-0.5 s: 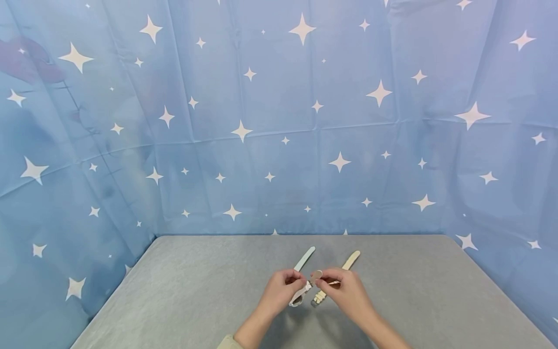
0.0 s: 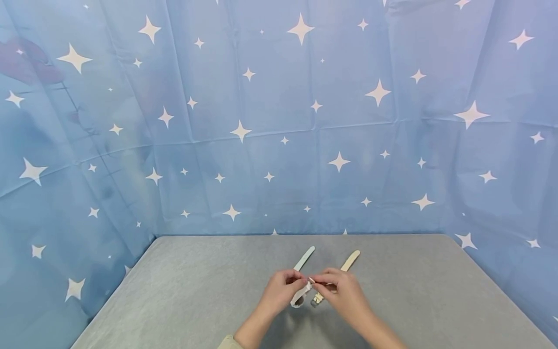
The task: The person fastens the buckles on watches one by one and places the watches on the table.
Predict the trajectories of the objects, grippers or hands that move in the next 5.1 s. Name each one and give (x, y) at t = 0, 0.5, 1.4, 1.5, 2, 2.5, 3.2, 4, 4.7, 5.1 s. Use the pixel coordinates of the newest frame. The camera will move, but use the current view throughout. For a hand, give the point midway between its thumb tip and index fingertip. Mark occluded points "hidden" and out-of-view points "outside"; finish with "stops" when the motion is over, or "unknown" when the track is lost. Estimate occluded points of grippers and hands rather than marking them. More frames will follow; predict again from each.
right hand: (317, 284) (318, 281) (315, 278) (314, 278) (316, 274) stops

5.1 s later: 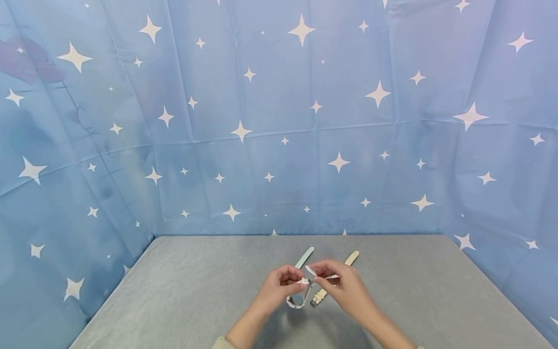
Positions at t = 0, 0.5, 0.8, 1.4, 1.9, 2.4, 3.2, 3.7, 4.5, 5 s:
left hand: (312, 281) (311, 282) (311, 281) (311, 281) (310, 282) (312, 283) (313, 287) (311, 282) (313, 286) (310, 293)
right hand: (317, 274) (317, 277) (317, 279) (317, 282) (317, 284) (317, 284) (317, 288) (318, 285) (317, 287) (313, 293)

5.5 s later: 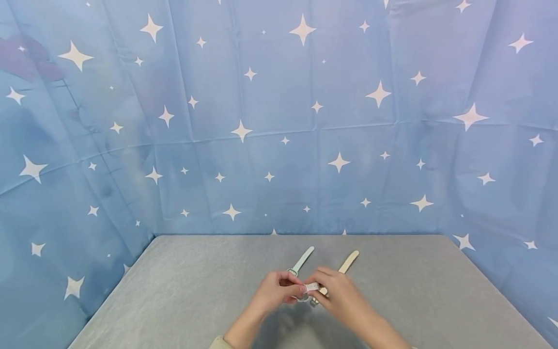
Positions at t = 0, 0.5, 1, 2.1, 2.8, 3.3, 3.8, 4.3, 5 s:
left hand: (312, 288) (306, 286) (299, 284) (306, 285) (309, 292) stops
right hand: (312, 292) (309, 293) (313, 291) (316, 286) stops

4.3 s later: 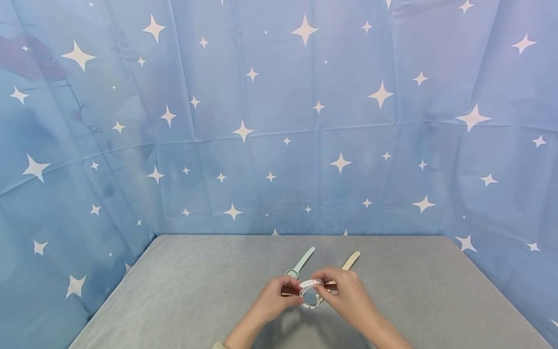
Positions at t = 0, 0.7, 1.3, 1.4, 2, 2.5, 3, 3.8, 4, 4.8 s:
left hand: (310, 297) (309, 293) (310, 289) (310, 288) (311, 288) (313, 289) (318, 291) (309, 284) stops

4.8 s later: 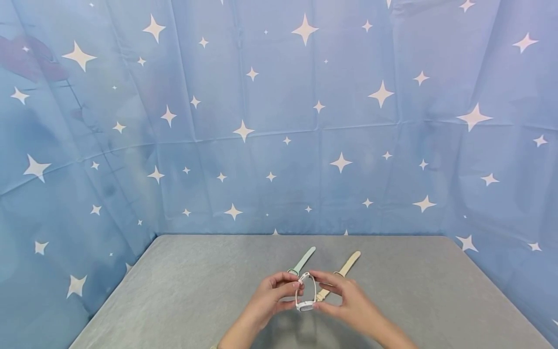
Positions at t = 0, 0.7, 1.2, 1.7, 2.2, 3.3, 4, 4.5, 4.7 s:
white wristwatch: (306, 294) (307, 287) (308, 287) (306, 287) (301, 285) (284, 272) (271, 263) (264, 262) (263, 264)
left hand: (307, 282) (307, 283) (309, 285) (307, 284) (302, 281) (286, 269) (273, 261) (268, 261) (266, 264)
right hand: (317, 288) (319, 281) (321, 280) (320, 281) (314, 279) (298, 267) (287, 261) (278, 260) (277, 261)

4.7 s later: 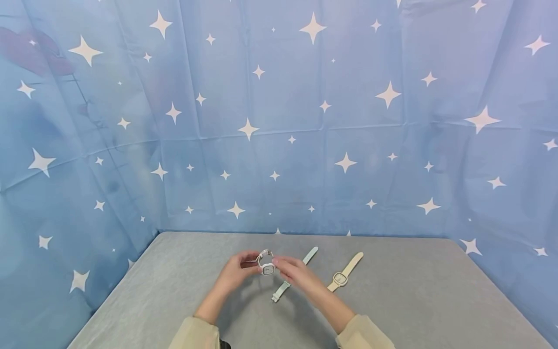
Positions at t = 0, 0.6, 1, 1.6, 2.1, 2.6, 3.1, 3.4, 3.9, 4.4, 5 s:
left hand: (269, 263) (265, 274) (264, 275) (263, 269) (267, 263) (276, 263) (282, 266) (285, 267) (289, 269) (294, 271) (302, 275)
right hand: (280, 261) (273, 266) (271, 268) (292, 257) (303, 254) (312, 254) (317, 255) (318, 255) (322, 257) (324, 258) (329, 260)

